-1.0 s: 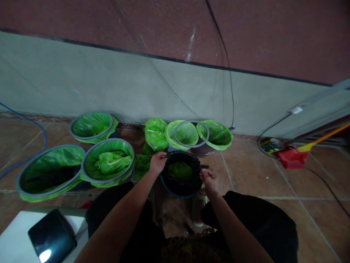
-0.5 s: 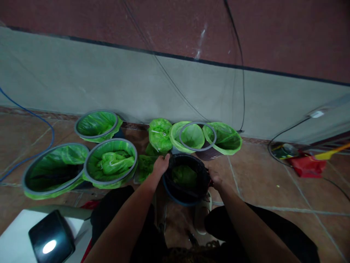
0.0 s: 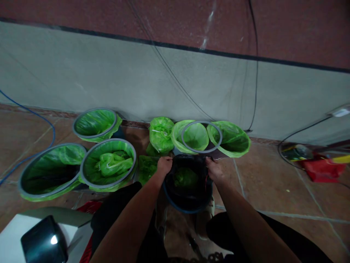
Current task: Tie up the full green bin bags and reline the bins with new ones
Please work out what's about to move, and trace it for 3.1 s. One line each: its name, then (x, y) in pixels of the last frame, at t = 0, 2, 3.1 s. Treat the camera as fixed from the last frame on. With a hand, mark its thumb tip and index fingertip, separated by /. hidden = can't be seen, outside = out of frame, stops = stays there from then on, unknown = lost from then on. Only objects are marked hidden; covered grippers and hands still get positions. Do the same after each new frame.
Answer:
left hand: (171, 160)/(173, 160) (157, 166)/(158, 165) unknown
right hand: (204, 158)/(205, 158) (235, 181)/(236, 184) (202, 188)/(202, 192)

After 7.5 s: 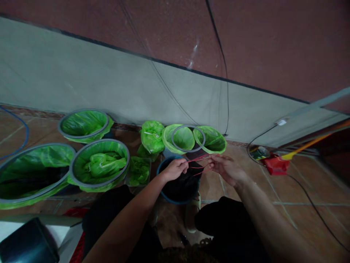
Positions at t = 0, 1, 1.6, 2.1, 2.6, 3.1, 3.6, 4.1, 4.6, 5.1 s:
black bin bag with red drawstring: (182, 183) (179, 185) (179, 188) (179, 190) (181, 188) (179, 185) (179, 188) (180, 190) (180, 188) (182, 187)
left hand: (188, 164)/(187, 172) (190, 164)/(190, 173) (188, 171)/(190, 174) (190, 170)/(192, 172) (185, 163)/(187, 168) (184, 163)/(184, 169) (194, 170)/(193, 176) (193, 172)/(192, 178) (189, 171)/(190, 171) (188, 170)/(192, 167)
right hand: (209, 158)/(209, 162) (191, 156)/(192, 154) (195, 184)/(191, 181) (188, 171)/(187, 172) (196, 164)/(192, 165) (200, 171)/(196, 172) (203, 154)/(198, 150) (193, 176)/(187, 165) (193, 172)/(193, 177) (193, 173)/(191, 176)

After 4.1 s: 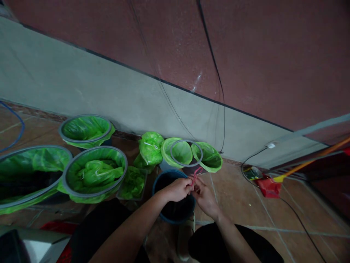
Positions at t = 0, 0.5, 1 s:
left hand: (192, 187)/(192, 193) (188, 186)/(189, 187) (187, 185)/(191, 182)
right hand: (192, 192)/(186, 180) (192, 188)/(192, 193) (192, 189)/(190, 191)

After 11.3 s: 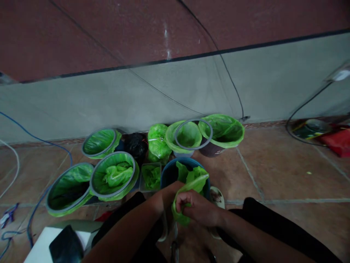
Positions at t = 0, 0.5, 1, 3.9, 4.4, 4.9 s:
green bin bag with white drawstring: (190, 188) (181, 175) (181, 177) (189, 187) stops
right hand: (186, 215)/(179, 215) (193, 192)/(191, 189) (208, 179)/(211, 185) unknown

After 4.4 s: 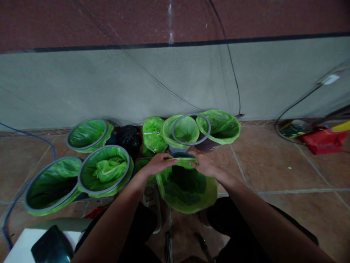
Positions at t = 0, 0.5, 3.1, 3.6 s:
left hand: (177, 162)/(175, 164) (173, 162)/(173, 150) (170, 160)/(171, 160) (162, 167)/(164, 166)

